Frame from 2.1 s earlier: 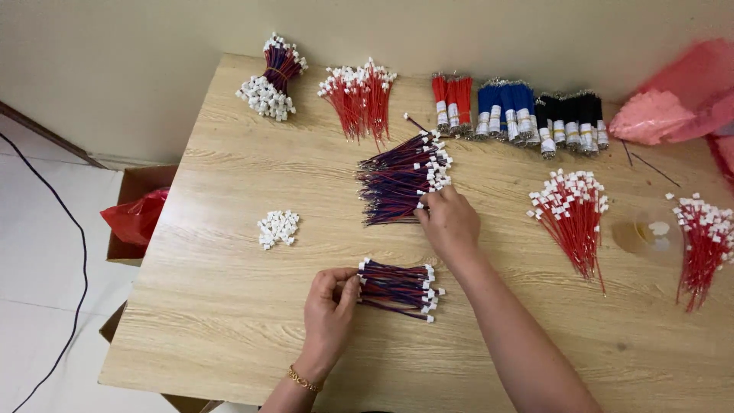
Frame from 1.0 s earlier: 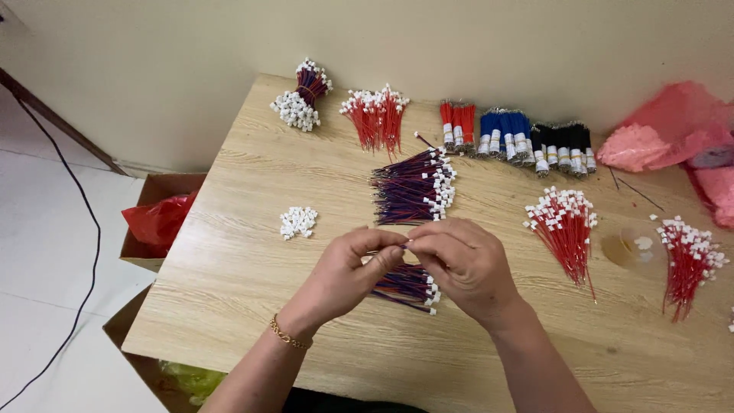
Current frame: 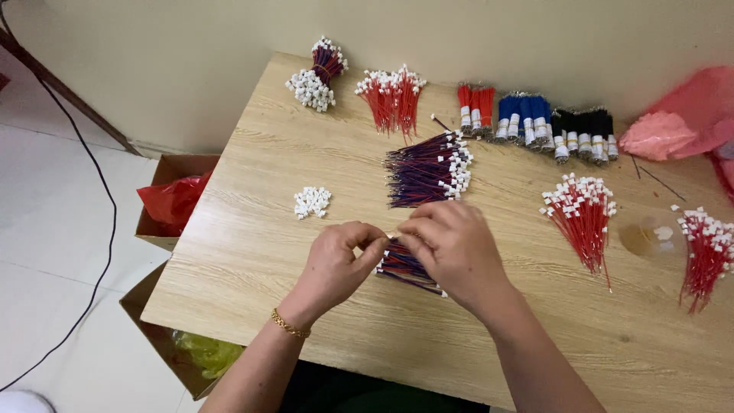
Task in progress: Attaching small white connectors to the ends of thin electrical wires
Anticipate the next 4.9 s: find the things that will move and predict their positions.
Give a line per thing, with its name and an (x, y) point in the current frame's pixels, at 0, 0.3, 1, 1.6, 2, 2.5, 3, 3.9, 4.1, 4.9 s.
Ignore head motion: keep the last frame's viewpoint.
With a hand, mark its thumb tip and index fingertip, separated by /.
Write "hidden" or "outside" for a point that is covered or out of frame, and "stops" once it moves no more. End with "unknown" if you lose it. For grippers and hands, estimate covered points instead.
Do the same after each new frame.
left hand: (385, 241)/(389, 245) (389, 244)/(392, 247) (379, 236)/(384, 237) (379, 230)/(383, 231) (377, 231)/(381, 234) (375, 232)/(377, 235) (373, 237)/(380, 238) (322, 225)/(314, 218) (322, 218)/(318, 215) (369, 232)/(377, 228)
right hand: (403, 237)/(405, 232) (399, 248)/(398, 247) (399, 245)/(399, 248) (398, 237)/(399, 238) (396, 240)/(398, 241) (397, 237)/(393, 225) (391, 242)/(390, 244) (376, 254)/(375, 256) (378, 247)/(378, 251) (389, 247)/(393, 250)

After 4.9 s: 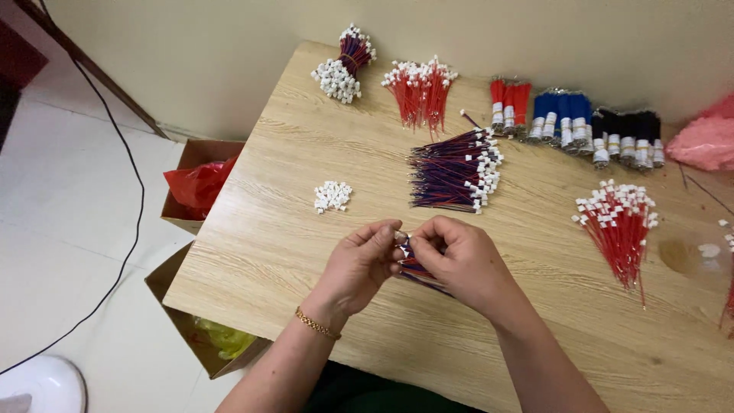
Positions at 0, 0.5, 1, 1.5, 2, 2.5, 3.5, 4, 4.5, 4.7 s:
red and blue wire pair with white plug: (408, 239) (409, 245) (406, 241) (412, 241) (409, 238) (410, 234) (440, 246) hidden hidden hidden
small white connector: (398, 235) (399, 239) (400, 238) (408, 237) (402, 234) (403, 232) (416, 230) hidden hidden hidden
red and blue wire pair with white plug: hidden hidden hidden hidden hidden hidden hidden (454, 186) (470, 189) (472, 210)
left hand: (391, 229)/(399, 225) (389, 235)/(397, 231) (391, 235)/(395, 232) (399, 237)/(403, 235) (392, 228)/(399, 227) (394, 227)/(401, 226) (412, 231)/(413, 230) (400, 234)/(403, 227) (474, 199)/(479, 170) (467, 212)/(476, 207)
right hand: (412, 246)/(416, 249) (410, 252)/(413, 256) (409, 249)/(413, 253) (412, 246)/(412, 248) (410, 249)/(411, 247) (416, 237)/(420, 245) (456, 215)/(454, 208) (476, 187)/(480, 183) (485, 197)/(484, 179) (480, 211)/(478, 193)

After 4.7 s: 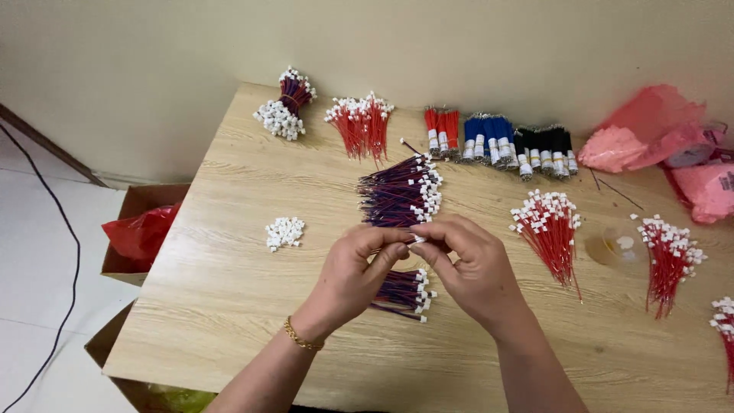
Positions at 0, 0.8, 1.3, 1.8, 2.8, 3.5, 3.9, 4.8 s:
red and blue wire pair with white plug: (408, 242) (366, 284) (357, 274) (358, 278) (348, 275) (340, 257) (345, 263) (364, 284)
small white connector: hidden hidden hidden hidden hidden hidden (336, 259) (357, 284)
left hand: (405, 244)/(413, 238) (363, 289)/(364, 294) (343, 274)/(351, 273) (354, 279)/(354, 274) (306, 274)/(303, 256) (297, 245)/(298, 243) (329, 258)/(336, 251) (345, 281)/(356, 274)
right hand: (415, 243)/(410, 227) (374, 286)/(375, 284) (369, 283)/(367, 282) (367, 285)/(365, 285) (347, 278)/(346, 277) (344, 262)/(343, 263) (351, 276)/(350, 275) (367, 295)/(370, 299)

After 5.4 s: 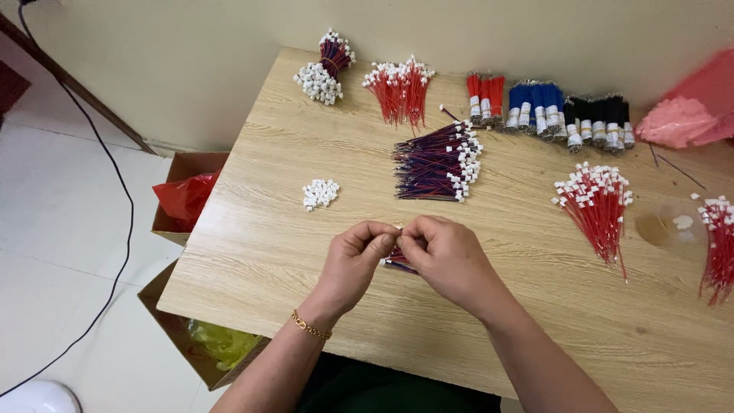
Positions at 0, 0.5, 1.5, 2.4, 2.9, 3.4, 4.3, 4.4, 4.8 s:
red and blue wire pair with white plug: hidden hidden hidden (442, 166) (447, 186) (424, 211) (393, 221) stops
left hand: (392, 233)/(399, 229) (382, 225)/(391, 221) (406, 230)/(411, 228) (410, 184)/(410, 166) (440, 183)/(450, 183) (384, 220)/(388, 225) (388, 224)/(390, 224) stops
right hand: (404, 243)/(406, 250) (400, 241)/(405, 241) (417, 237)/(418, 232) (473, 159)/(472, 153) (447, 203)/(450, 184) (466, 204)/(469, 189) (400, 229)/(399, 232) stops

